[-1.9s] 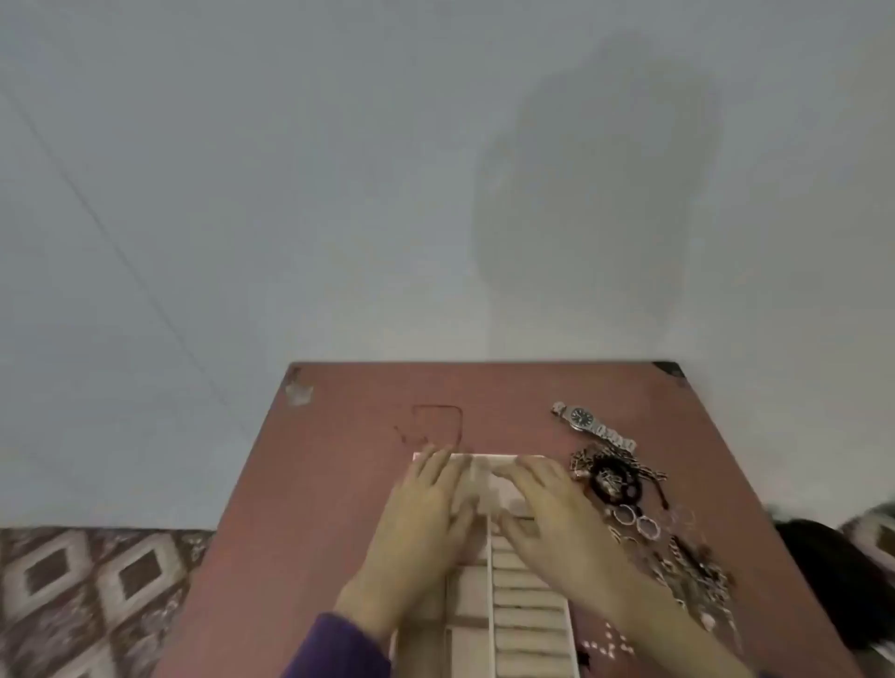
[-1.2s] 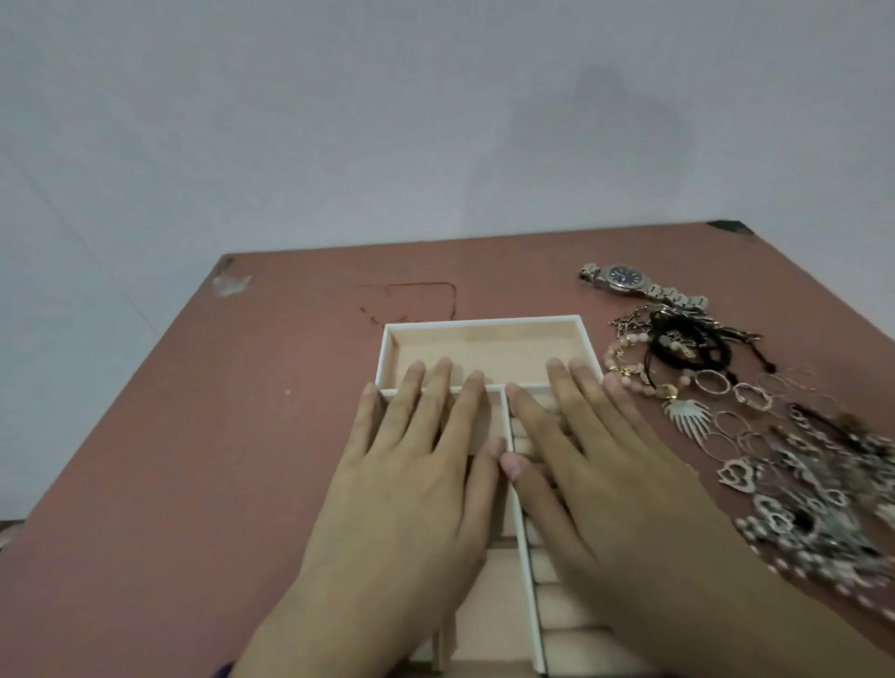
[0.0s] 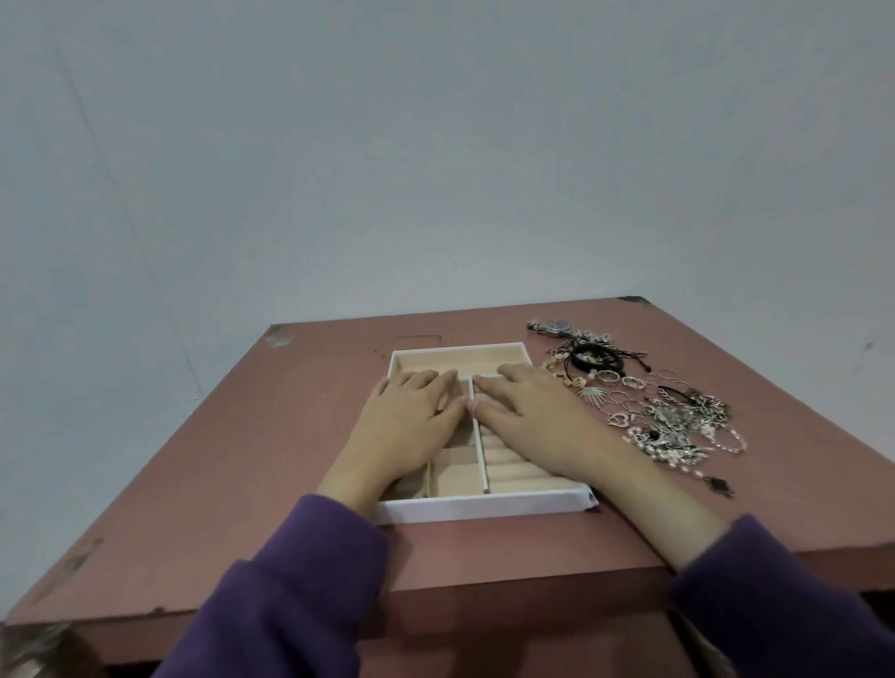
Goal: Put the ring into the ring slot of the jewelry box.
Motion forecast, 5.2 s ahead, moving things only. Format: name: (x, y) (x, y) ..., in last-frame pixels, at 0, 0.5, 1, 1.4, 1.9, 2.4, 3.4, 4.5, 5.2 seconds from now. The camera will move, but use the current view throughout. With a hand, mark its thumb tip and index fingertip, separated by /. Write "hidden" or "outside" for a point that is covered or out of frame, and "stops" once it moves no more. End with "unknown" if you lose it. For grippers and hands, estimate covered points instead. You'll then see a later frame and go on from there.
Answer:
ornate silver ring: (608, 376) (608, 376) (604, 375) (612, 355) (642, 323) (560, 321) (485, 387) (526, 383) (526, 383)
chunky silver ring: (633, 382) (633, 382) (633, 382) (633, 382) (565, 360) (487, 334) (475, 343) hidden hidden
left hand: (460, 393)/(456, 362) (463, 376)/(461, 381) (461, 352)/(451, 378) (512, 345)/(500, 348) (628, 380)/(637, 376) (485, 334)/(488, 338) (470, 336)/(482, 340) (530, 378)/(536, 367) (513, 377)/(535, 378)
right hand: (465, 395)/(468, 375) (470, 396)/(468, 371) (609, 374)/(609, 382) (613, 350)/(616, 359) (646, 320)/(646, 324) (562, 311)/(560, 320) (481, 378)/(481, 382) (532, 311)/(525, 324) (532, 313)/(524, 326)

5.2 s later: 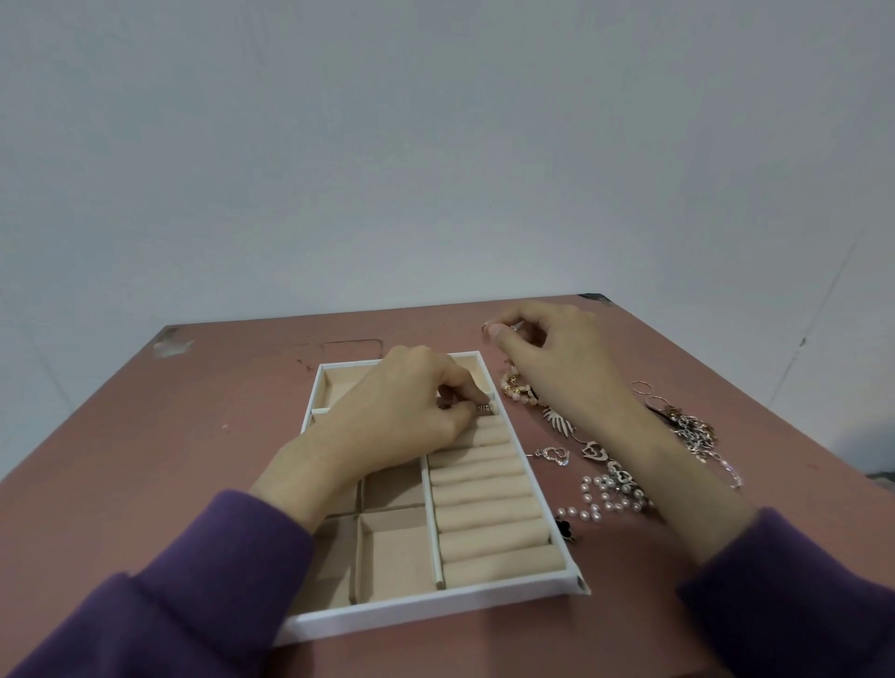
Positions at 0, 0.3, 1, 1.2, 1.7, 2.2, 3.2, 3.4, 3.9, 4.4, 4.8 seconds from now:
thin wire ring: hidden hidden hidden hidden hidden hidden hidden hidden (497, 371) (437, 412) (446, 439)
left hand: (470, 402)/(496, 402) (450, 396)/(492, 401) (460, 373)/(506, 373) (526, 378)/(567, 380) (535, 378)/(576, 378) (545, 379)/(580, 378) (604, 409)/(597, 401) (601, 408)/(590, 404) (496, 346)/(498, 356) (438, 399)/(448, 402) (459, 431)/(462, 423)
right hand: (492, 321)/(483, 337) (493, 323)/(482, 338) (553, 327)/(542, 334) (624, 356)/(599, 360) (606, 401)/(605, 407) (599, 418)/(608, 420) (631, 349)/(630, 355) (632, 348)/(629, 353) (614, 341)/(616, 347) (465, 371)/(469, 378) (472, 366)/(475, 372)

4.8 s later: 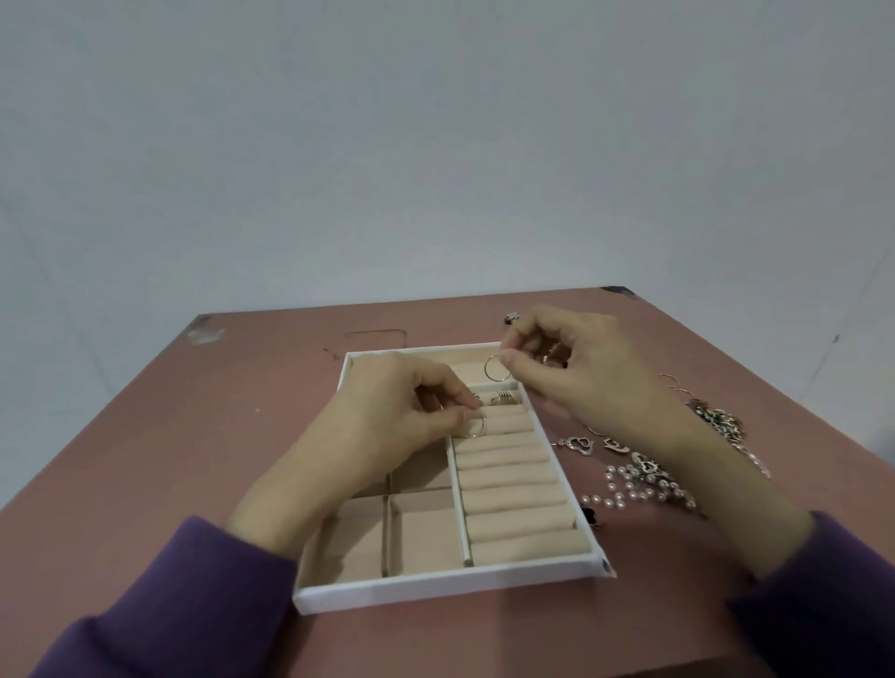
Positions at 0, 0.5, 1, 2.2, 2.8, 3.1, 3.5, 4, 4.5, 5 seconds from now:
thin wire ring: (496, 369) (494, 379) (490, 423) (487, 433) (497, 432) stops
thin wire ring: (617, 410) (617, 410) (617, 410) (617, 410) (617, 410) (617, 410) (617, 410) (619, 410) (621, 392) (621, 392)
thin wire ring: hidden hidden hidden hidden hidden hidden hidden hidden (600, 428) (605, 388)
left hand: (484, 418)/(488, 411) (476, 426)/(476, 420) (473, 429)/(483, 425) (475, 427)/(472, 429) (487, 384)/(499, 393) (584, 392)/(604, 386) (592, 401)/(612, 402) (591, 400)/(606, 399) (609, 431)/(611, 417) (609, 398)/(607, 382)
right hand: (498, 355)/(500, 361) (496, 366)/(499, 372) (491, 416)/(491, 418) (491, 423)/(489, 429) (562, 362)/(559, 371) (636, 376)/(626, 381) (602, 401)/(599, 389) (601, 412)/(615, 405) (617, 383)/(633, 385) (625, 386)/(641, 390)

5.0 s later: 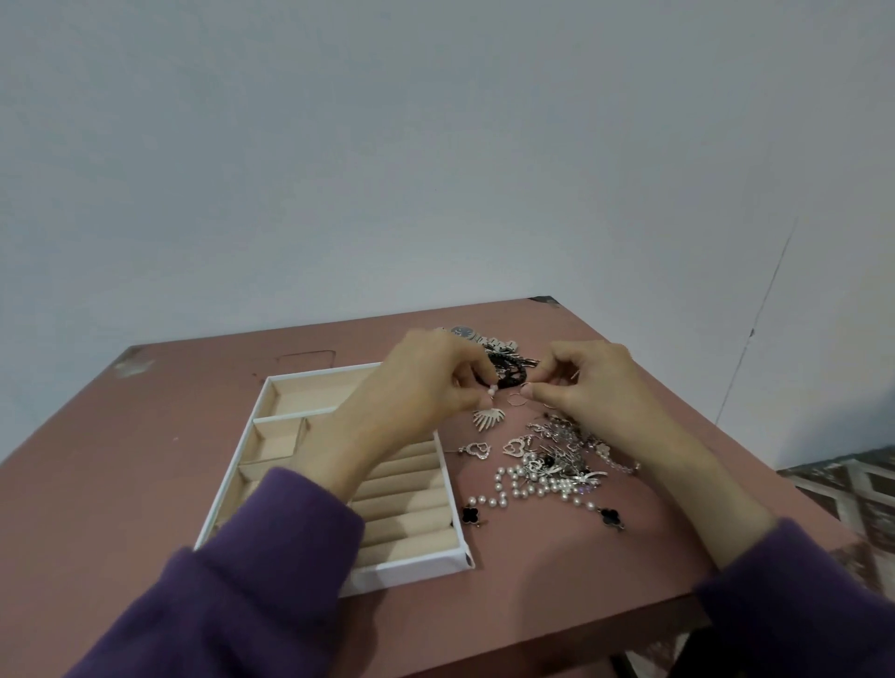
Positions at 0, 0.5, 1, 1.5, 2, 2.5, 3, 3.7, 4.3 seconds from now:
thin wire ring: (516, 397) (404, 423) (412, 435) (414, 436) (418, 436) (421, 437) (421, 437) (421, 437) hidden
thin wire ring: (491, 396) (375, 423) (371, 426) (373, 428) (373, 432) (378, 456) (376, 458) stops
left hand: (498, 404)/(497, 390) (375, 413)/(373, 417) (376, 419)/(371, 421) (376, 421)/(374, 421) (380, 425)/(375, 427) (387, 454)/(381, 451) (372, 454)/(387, 450) (388, 431)/(398, 435) (499, 383)/(520, 382)
right hand: (518, 392)/(531, 395) (403, 422)/(421, 424) (406, 439)/(419, 437) (407, 420)/(413, 432) (405, 427)/(413, 432) (405, 408)/(413, 419) (405, 406)/(413, 417) (452, 376)/(450, 384) (568, 369)/(546, 373)

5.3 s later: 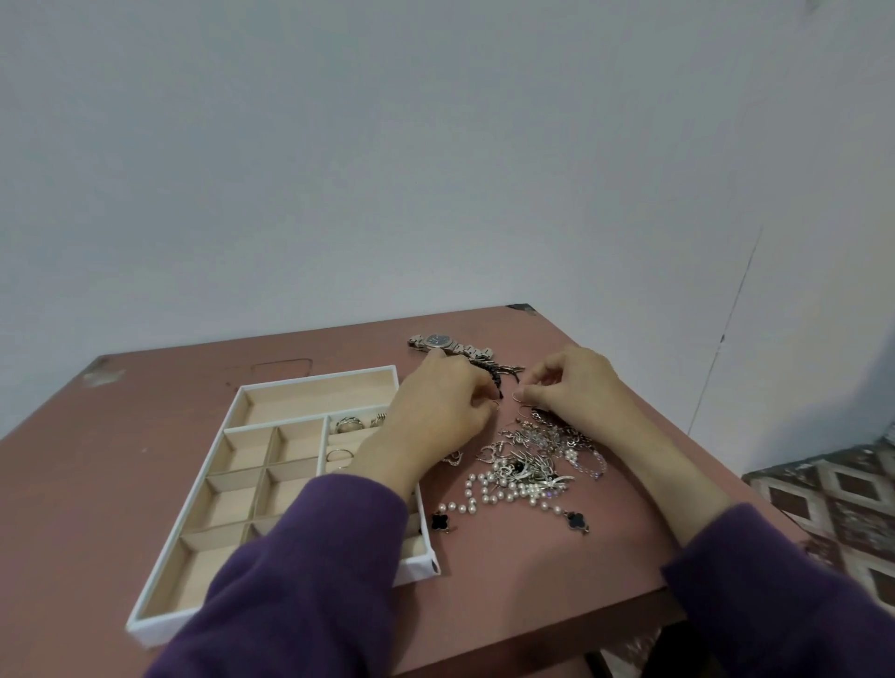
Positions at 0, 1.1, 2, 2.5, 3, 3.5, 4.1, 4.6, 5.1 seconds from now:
thin wire ring: (522, 396) (519, 384) (391, 456) (396, 455) stops
thin wire ring: (496, 398) (490, 397) (359, 425) (358, 436) (365, 444) (375, 461) stops
left hand: (497, 400)/(503, 393) (493, 396)/(495, 384) (363, 418)/(364, 421) (365, 422)/(363, 425) (371, 435)/(371, 434) (379, 458)/(381, 455) (341, 443)/(385, 448) (376, 453)/(374, 450) (379, 455)/(374, 456)
right hand: (514, 391)/(517, 394) (510, 378)/(515, 379) (385, 453)/(381, 456) (384, 444)/(386, 447) (385, 436)/(382, 421) (394, 421)/(388, 412) (398, 417)/(389, 408) stops

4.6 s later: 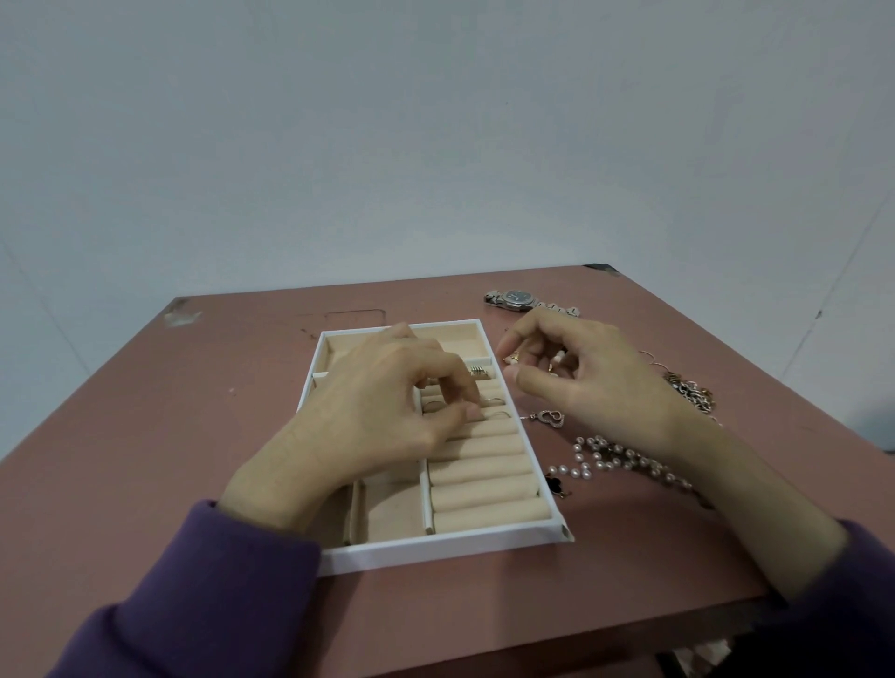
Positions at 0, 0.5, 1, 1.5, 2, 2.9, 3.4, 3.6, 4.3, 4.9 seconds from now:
thin wire ring: hidden hidden hidden hidden hidden hidden (441, 373) (431, 398) (441, 433) (440, 436)
thin wire ring: hidden hidden hidden (619, 361) (635, 364) (644, 339) (607, 336) (487, 377) (472, 385) (461, 395)
left hand: (486, 407)/(479, 404) (482, 409)/(476, 411) (519, 363)/(510, 375) (617, 338)/(623, 336) (634, 365)/(631, 344) (627, 361)/(631, 333) (455, 367)/(471, 353) (440, 395)/(449, 387) (461, 422)/(460, 415) (452, 434)/(458, 433)
right hand: (504, 369)/(495, 358) (505, 371)/(496, 360) (586, 329)/(579, 330) (630, 359)/(638, 353) (639, 359)/(639, 330) (649, 339)/(638, 320) (605, 326)/(588, 316) (480, 367)/(460, 356) (464, 375)/(449, 367) (467, 396)/(438, 375)

